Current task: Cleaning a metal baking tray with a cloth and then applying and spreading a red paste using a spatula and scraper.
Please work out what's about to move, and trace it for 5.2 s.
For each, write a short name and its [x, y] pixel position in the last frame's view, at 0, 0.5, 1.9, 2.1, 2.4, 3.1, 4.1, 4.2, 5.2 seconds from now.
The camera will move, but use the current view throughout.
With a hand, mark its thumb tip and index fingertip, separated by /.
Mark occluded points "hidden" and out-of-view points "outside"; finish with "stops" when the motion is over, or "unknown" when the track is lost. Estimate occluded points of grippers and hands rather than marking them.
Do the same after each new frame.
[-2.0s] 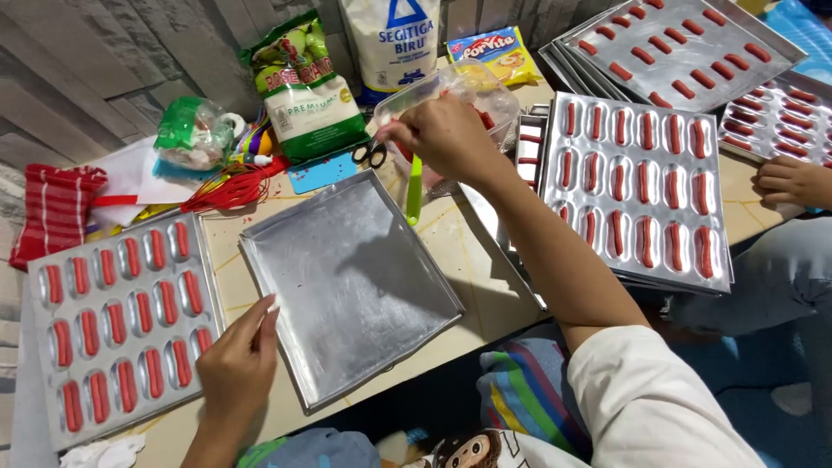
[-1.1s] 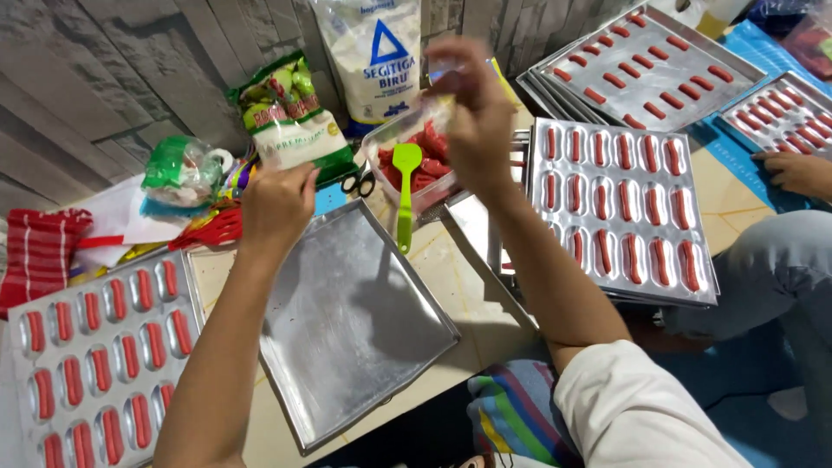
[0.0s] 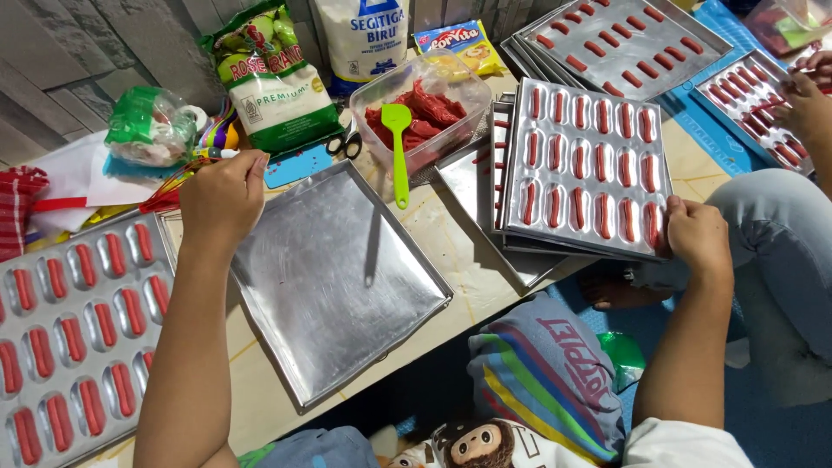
metal mold tray with red paste strips: [589, 165] [609, 167] [162, 208] [161, 211] [165, 214] [168, 220] [178, 223] [182, 223] [213, 221]
green silicone spatula: [399, 153] [399, 153] [368, 175] [372, 150] [353, 151] [354, 295] [296, 297] [288, 303] [309, 302]
left hand: [258, 161]/[258, 159] [253, 162]/[257, 156] [100, 307]/[120, 271] [113, 305]/[135, 270] [124, 306]/[144, 280] [114, 316]/[127, 280] [148, 308]/[158, 286] [155, 304]/[169, 285] [156, 298]/[172, 277]
right hand: [677, 198]/[669, 214] [717, 190]/[704, 195] [397, 190]/[372, 157] [401, 155]/[379, 150] [410, 146]/[412, 129] [382, 295]/[397, 268] [347, 301]/[352, 273] [334, 308]/[340, 284] [350, 301]/[357, 279]

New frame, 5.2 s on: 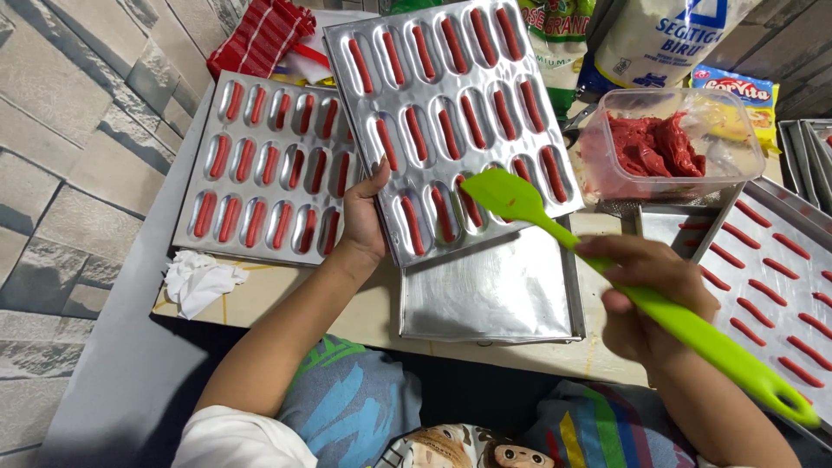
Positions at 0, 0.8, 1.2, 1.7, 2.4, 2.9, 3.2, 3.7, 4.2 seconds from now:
metal mold tray with red paste strips: [454, 130] [446, 130] [450, 130] [456, 136] [500, 170] stops
green silicone spatula: [618, 277] [638, 283] [624, 263] [626, 263] [644, 220] [649, 220] [667, 224] [666, 263] [669, 241]
left hand: [385, 167]/[399, 157] [384, 171]/[398, 167] [388, 174]/[403, 167] [390, 174]/[407, 164] [412, 190]/[427, 186] [411, 190]/[429, 188] stops
right hand: [607, 291]/[623, 276] [654, 290]/[680, 271] [608, 251]/[626, 243] [626, 264]/[639, 246] [635, 228]/[647, 208] [647, 225]/[656, 210] [681, 248]/[690, 217] [673, 280]/[694, 269] [720, 253]/[730, 238]

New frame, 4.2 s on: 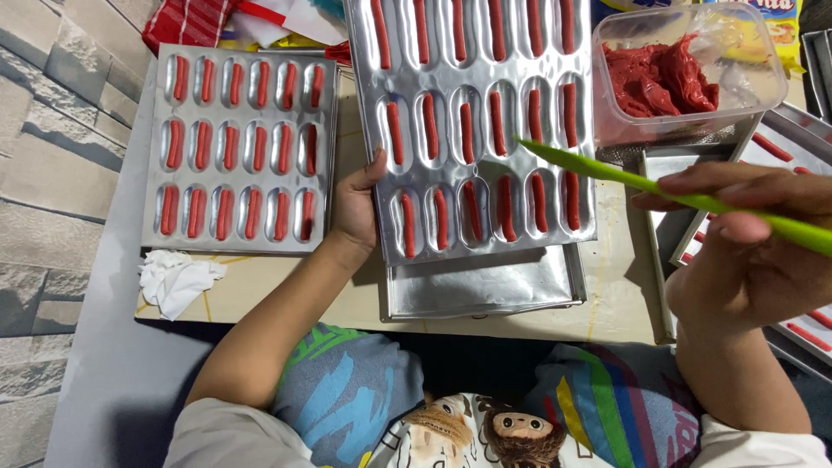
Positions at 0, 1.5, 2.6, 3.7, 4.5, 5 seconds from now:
metal mold tray with red paste strips: [480, 124] [481, 125] [482, 124] [483, 124] [490, 132] [497, 136]
green silicone spatula: [673, 194] [671, 190] [670, 189] [657, 203] [672, 164] [668, 176]
left hand: [380, 156]/[401, 154] [381, 155]/[403, 152] [382, 156]/[404, 154] [385, 156]/[405, 153] [396, 163]/[414, 157] [402, 166]/[419, 161]
right hand: [734, 204]/[747, 183] [703, 198]/[729, 165] [677, 204]/[719, 164] [640, 220]/[690, 179] [668, 171]/[698, 140] [648, 188]/[682, 148]

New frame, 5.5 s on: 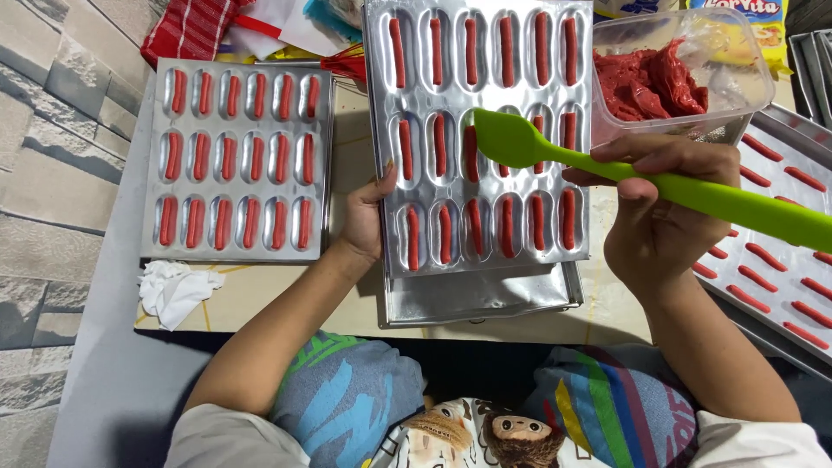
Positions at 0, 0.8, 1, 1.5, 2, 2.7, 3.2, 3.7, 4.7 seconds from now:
metal mold tray with red paste strips: [484, 142] [488, 137] [488, 142] [481, 136] [481, 144] [495, 156] [500, 157] stops
green silicone spatula: [643, 178] [637, 176] [639, 174] [644, 190] [609, 212] [602, 190] [545, 196] [617, 122] [761, 112]
left hand: [394, 173]/[409, 170] [396, 169]/[409, 166] [397, 173]/[412, 168] [394, 168]/[409, 161] [390, 163]/[413, 170] [399, 169]/[414, 183] [403, 175]/[418, 178] [403, 170]/[411, 188] [403, 170]/[421, 173]
right hand: [628, 189]/[656, 154] [626, 193]/[649, 154] [628, 191]/[644, 150] [603, 205]/[631, 168] [583, 240]/[612, 193] [597, 210]/[617, 171] [538, 221]/[536, 189] [651, 158]/[634, 120] [788, 137]/[801, 106]

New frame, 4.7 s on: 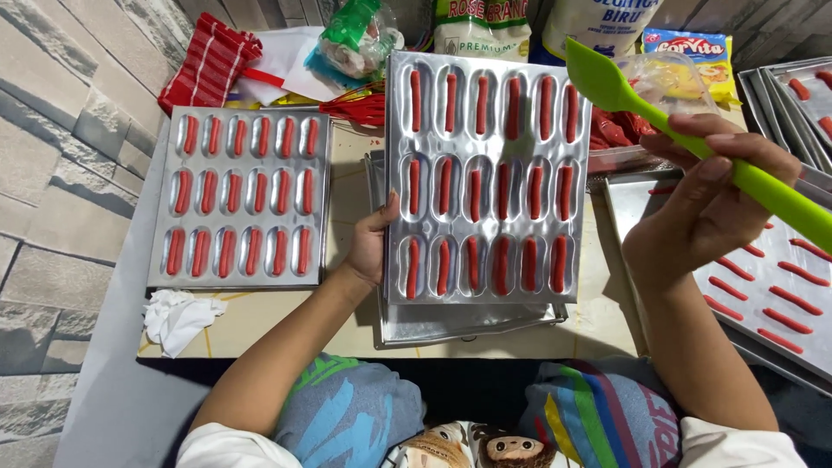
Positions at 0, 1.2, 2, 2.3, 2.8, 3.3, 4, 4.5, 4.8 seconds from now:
metal mold tray with red paste strips: [487, 183] [490, 187] [488, 187] [488, 187] [488, 188] [490, 190] [451, 198] [457, 204] [459, 208]
green silicone spatula: [695, 143] [674, 154] [699, 150] [703, 153] [719, 153] [733, 94] [739, 104] [727, 136] [717, 133]
left hand: [395, 199]/[412, 201] [397, 201]/[417, 199] [395, 199]/[415, 199] [395, 201]/[414, 199] [396, 203]/[412, 202] [399, 206]/[415, 203] [367, 221]/[386, 216] [374, 231]/[391, 219] [375, 231]/[390, 223]
right hand: [718, 164]/[726, 138] [666, 152]/[670, 147] [688, 141]/[697, 134] [686, 144]/[698, 136] [709, 133]/[725, 124] [796, 70]/[798, 51] outside/[825, 51] [815, 142]/[802, 107] [768, 133]/[773, 98]

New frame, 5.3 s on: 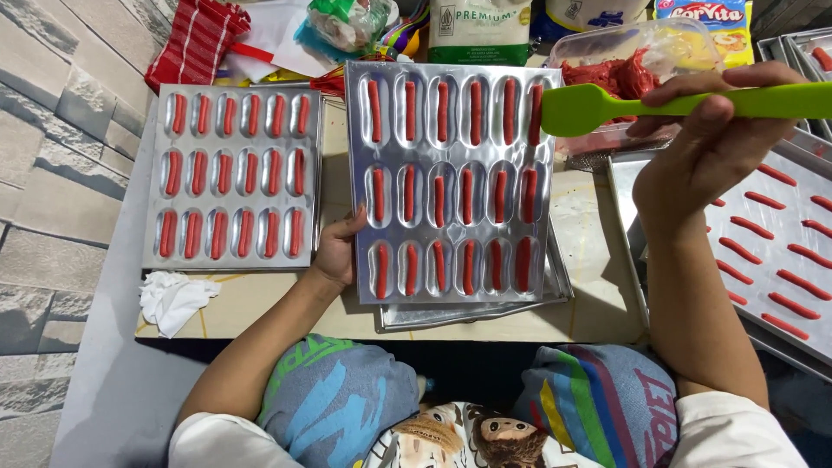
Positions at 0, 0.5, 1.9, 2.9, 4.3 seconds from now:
green silicone spatula: [689, 105] [674, 117] [695, 229] [661, 216] [649, 237]
right hand: [722, 108]/[725, 79] [687, 132]/[705, 96] [728, 242]/[739, 229] [665, 223]/[683, 208] [655, 248]/[679, 227]

